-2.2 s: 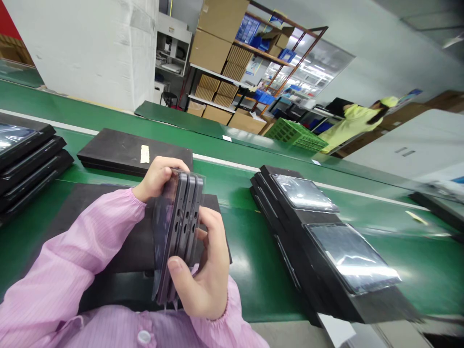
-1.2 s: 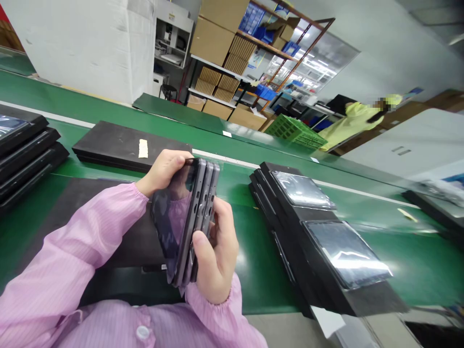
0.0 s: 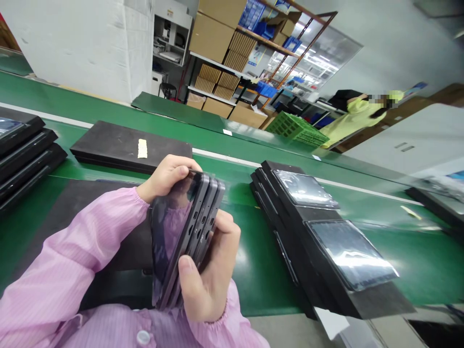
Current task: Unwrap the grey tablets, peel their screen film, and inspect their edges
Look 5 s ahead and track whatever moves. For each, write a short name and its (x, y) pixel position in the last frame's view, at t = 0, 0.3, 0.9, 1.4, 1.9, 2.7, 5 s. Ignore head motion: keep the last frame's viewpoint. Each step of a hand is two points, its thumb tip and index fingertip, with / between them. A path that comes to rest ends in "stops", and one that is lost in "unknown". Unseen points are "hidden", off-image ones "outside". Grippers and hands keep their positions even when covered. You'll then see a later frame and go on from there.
stack of three grey tablets: (185, 240) (186, 239) (186, 240) (184, 240) (185, 240) (194, 243) hidden
left hand: (189, 168)/(198, 182) (190, 168)/(197, 182) (191, 167)/(193, 182) (200, 172)/(192, 183) (195, 167)/(193, 182) (197, 175)/(198, 185) unknown
right hand: (181, 252)/(203, 211) (181, 252)/(203, 210) (174, 258)/(203, 209) (179, 248)/(200, 214) (171, 249)/(201, 212) (212, 231)/(217, 227) unknown

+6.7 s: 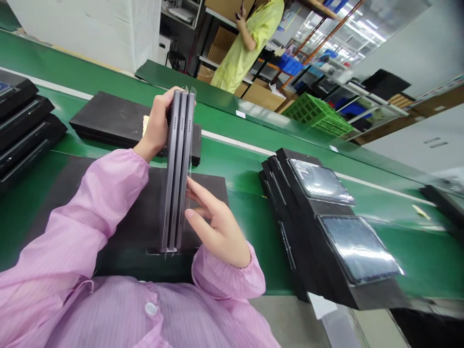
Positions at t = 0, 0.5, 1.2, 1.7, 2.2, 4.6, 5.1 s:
stack of three grey tablets: (178, 171) (176, 171) (183, 201) (191, 203) (182, 187) (162, 172) (167, 168)
left hand: (169, 83)/(187, 108) (164, 78)/(186, 107) (188, 119)/(211, 120) (177, 120)/(189, 124) (158, 53)/(185, 122) unknown
right hand: (187, 211)/(180, 173) (192, 210)/(179, 176) (193, 174)/(202, 131) (173, 205)/(196, 154) (157, 228)/(176, 174) (152, 240)/(152, 186) (165, 221)/(161, 180)

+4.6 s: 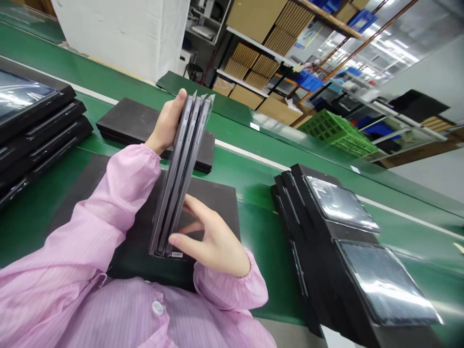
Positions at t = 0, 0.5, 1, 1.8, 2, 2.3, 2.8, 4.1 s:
stack of three grey tablets: (181, 176) (185, 173) (189, 170) (195, 167) (196, 165) (197, 164) (198, 162) (193, 161)
right hand: (166, 240)/(169, 188) (179, 223)/(177, 183) (188, 220)/(194, 175) (192, 212)/(203, 183) (200, 214)/(205, 183) (203, 218)/(206, 184) (196, 220)/(207, 191) (183, 214)/(195, 188)

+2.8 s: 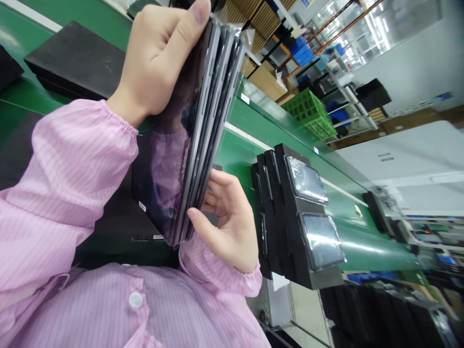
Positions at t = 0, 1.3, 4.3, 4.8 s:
stack of three grey tablets: (190, 135) (182, 134) (174, 127) (177, 129)
left hand: (206, 0)/(159, 58) outside/(175, 61) unknown
right hand: (185, 211)/(200, 176) (168, 206)/(185, 173) (180, 219)/(178, 160) (175, 209)/(181, 158)

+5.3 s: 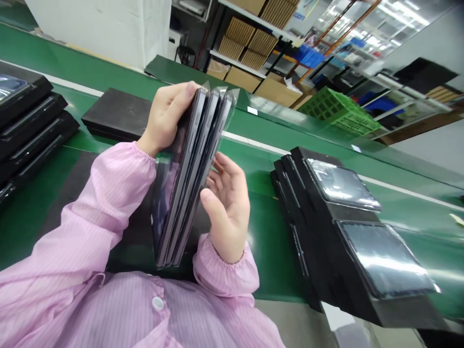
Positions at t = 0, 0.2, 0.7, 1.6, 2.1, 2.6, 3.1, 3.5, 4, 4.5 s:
stack of three grey tablets: (186, 177) (192, 197) (178, 203) (167, 210) (165, 213) (164, 213) (166, 212) (165, 212) (163, 215) (157, 219)
right hand: (199, 186)/(214, 154) (214, 162)/(235, 116) (196, 171)/(213, 93) (185, 178)/(208, 111) (194, 174)/(210, 111) (184, 188)/(212, 108) (194, 172)/(214, 107) (193, 175)/(211, 107) (198, 158)/(212, 109) (190, 165)/(205, 117)

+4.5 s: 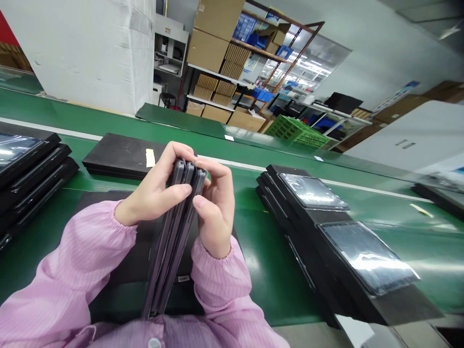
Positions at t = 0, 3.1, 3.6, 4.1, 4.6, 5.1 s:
stack of three grey tablets: (174, 240) (169, 255) (165, 259) (127, 219) (154, 221) (155, 222)
right hand: (192, 198)/(197, 167) (164, 154)/(152, 181) (152, 159)/(146, 184) (184, 164)/(177, 185) (172, 198)/(174, 189) (165, 230)/(162, 236)

